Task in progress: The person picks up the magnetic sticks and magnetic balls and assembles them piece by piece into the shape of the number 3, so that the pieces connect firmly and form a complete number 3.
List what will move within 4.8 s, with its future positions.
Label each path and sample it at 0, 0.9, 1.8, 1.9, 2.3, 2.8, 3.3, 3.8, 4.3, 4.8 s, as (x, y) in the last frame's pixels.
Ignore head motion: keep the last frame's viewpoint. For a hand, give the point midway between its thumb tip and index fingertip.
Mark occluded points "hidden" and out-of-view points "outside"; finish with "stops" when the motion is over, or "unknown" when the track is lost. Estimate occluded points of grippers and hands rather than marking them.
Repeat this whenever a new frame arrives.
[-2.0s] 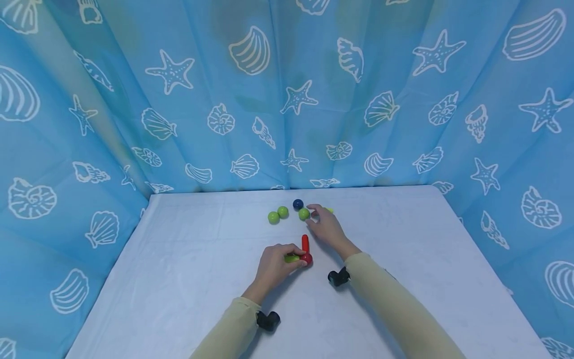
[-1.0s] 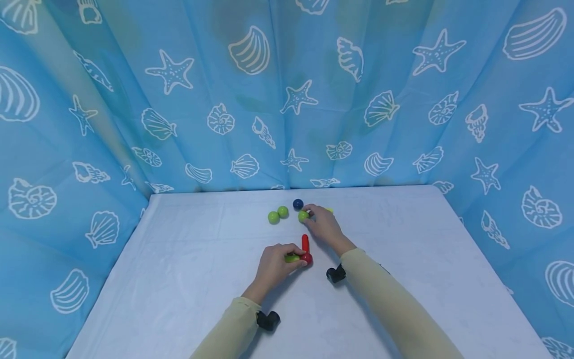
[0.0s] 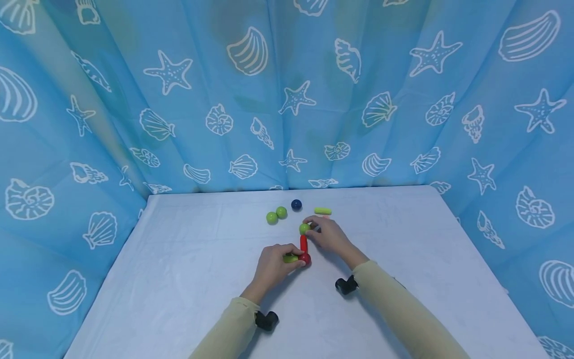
right hand: (309, 226) (307, 227) (307, 227) (307, 227) (312, 226) (323, 225) (335, 230) (334, 231) (332, 234) (330, 235)

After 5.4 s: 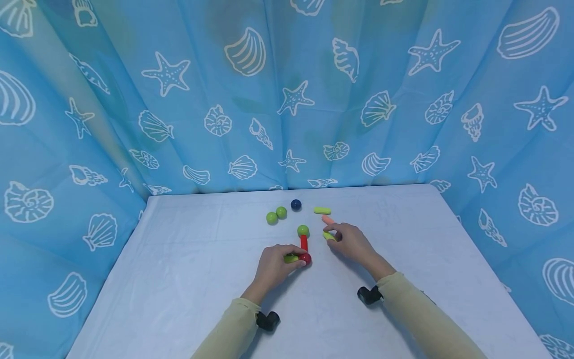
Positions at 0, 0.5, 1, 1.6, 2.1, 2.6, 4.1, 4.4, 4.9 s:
yellow-green magnetic stick: (329, 236) (328, 237) (327, 236) (320, 229) (315, 221) (308, 215) (302, 217) stops
right hand: (329, 234) (328, 234) (327, 234) (321, 228) (316, 219) (310, 212) (305, 214) stops

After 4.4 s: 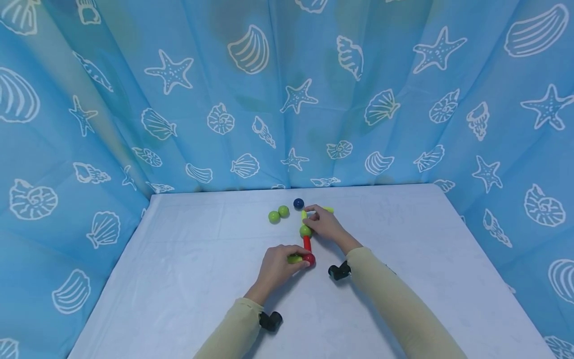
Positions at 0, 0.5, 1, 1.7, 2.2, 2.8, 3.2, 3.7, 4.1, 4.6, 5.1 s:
right hand: (308, 214) (308, 214) (309, 215) (310, 211) (310, 206) (306, 201) (302, 201) (301, 204) (305, 202) stops

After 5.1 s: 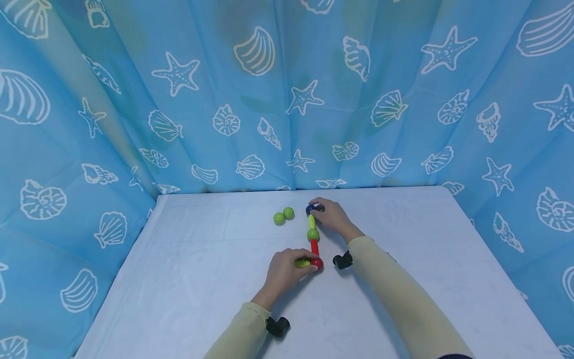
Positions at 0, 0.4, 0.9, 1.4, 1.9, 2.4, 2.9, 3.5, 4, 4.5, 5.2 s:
green magnetic ball: (313, 234) (313, 234) (314, 235) (319, 238) (322, 241) stops
yellow-green magnetic stick: (311, 222) (311, 222) (313, 224) (316, 226) (320, 227) stops
dark blue magnetic ball: (310, 209) (311, 210) (311, 211) (314, 213) (317, 215) stops
red magnetic stick: (315, 248) (315, 248) (316, 249) (321, 252) (325, 254) stops
red magnetic ball: (317, 264) (318, 264) (320, 265) (324, 269) (328, 271) stops
yellow-green magnetic stick: (303, 263) (303, 263) (306, 264) (310, 267) (313, 269) stops
left hand: (320, 260) (320, 260) (322, 260) (327, 263) (330, 266) stops
right hand: (314, 206) (314, 207) (315, 208) (318, 210) (321, 212) (323, 213) (336, 208) (339, 216) (340, 217) (342, 223) (348, 227)

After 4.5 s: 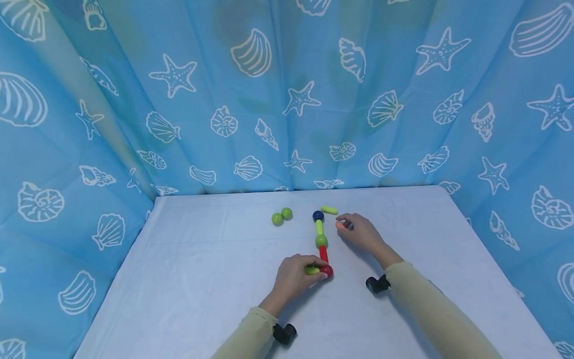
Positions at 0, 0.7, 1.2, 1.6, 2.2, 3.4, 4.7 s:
peach magnetic stick: (342, 225) (343, 229) (343, 229) (342, 228) (342, 226) (310, 211) (305, 217)
right hand: (340, 223) (346, 227) (347, 229) (347, 228) (346, 225) (315, 212) (309, 215)

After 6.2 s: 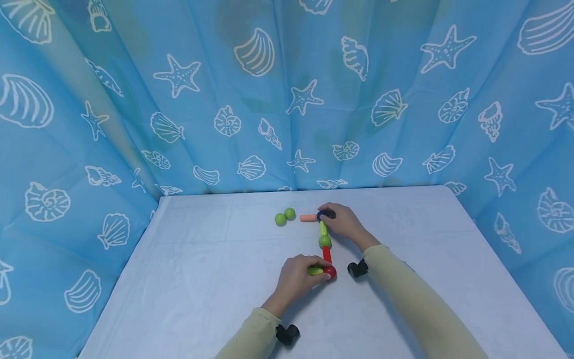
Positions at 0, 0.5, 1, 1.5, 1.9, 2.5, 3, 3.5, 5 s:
left hand: (332, 267) (336, 266) (332, 268) (313, 249) (291, 227) (285, 214) (290, 212) (295, 212) (303, 218)

